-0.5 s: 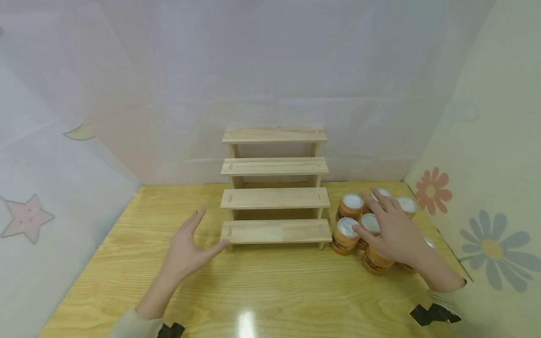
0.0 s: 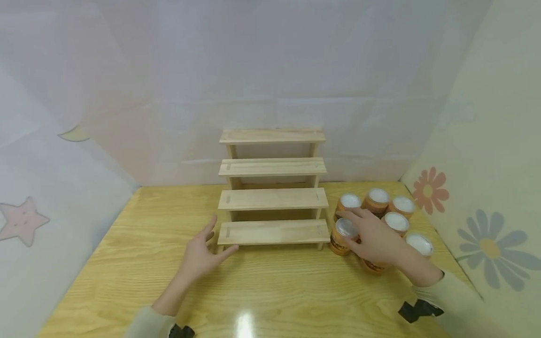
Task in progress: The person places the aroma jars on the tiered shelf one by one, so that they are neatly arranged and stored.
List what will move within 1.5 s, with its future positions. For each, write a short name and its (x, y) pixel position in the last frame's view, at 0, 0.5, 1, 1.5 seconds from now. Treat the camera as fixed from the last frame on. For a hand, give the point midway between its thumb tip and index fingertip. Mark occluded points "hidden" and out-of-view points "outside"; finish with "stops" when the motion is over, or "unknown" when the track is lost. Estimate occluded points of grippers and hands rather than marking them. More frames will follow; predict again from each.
orange aroma jar with white lid: (342, 237) (341, 238) (340, 238) (343, 212)
right hand: (332, 225) (331, 231) (330, 231) (334, 204)

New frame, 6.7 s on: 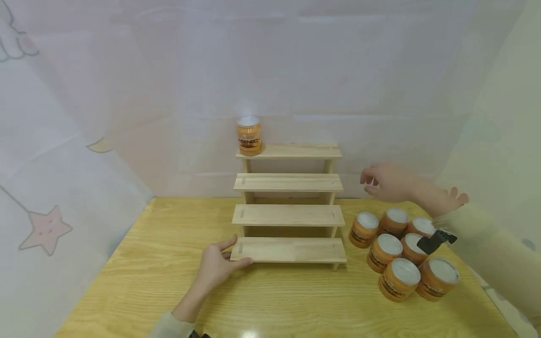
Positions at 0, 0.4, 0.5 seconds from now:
right hand: (355, 187) (354, 203) (353, 207)

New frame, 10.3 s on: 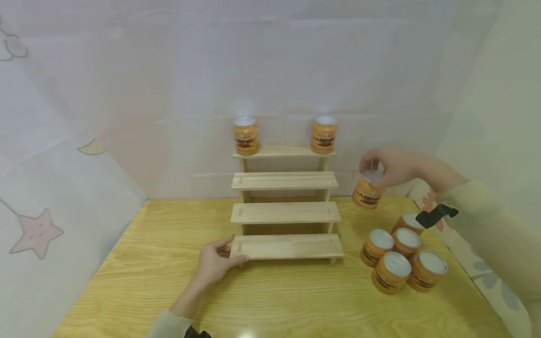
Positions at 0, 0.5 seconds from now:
orange aroma jar with white lid: (368, 191) (339, 182)
right hand: (359, 180) (329, 171)

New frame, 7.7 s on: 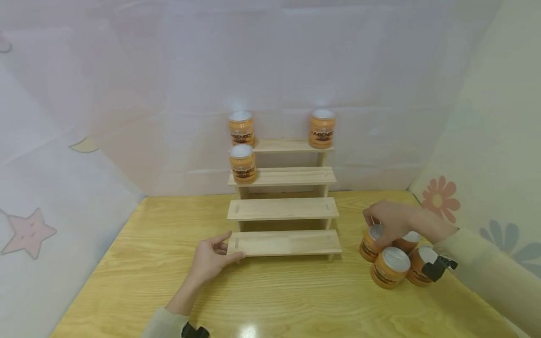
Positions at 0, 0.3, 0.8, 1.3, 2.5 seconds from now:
orange aroma jar with white lid: (373, 243) (372, 243) (373, 232) (375, 204) (355, 172)
right hand: (365, 238) (367, 236) (369, 224) (369, 197) (347, 162)

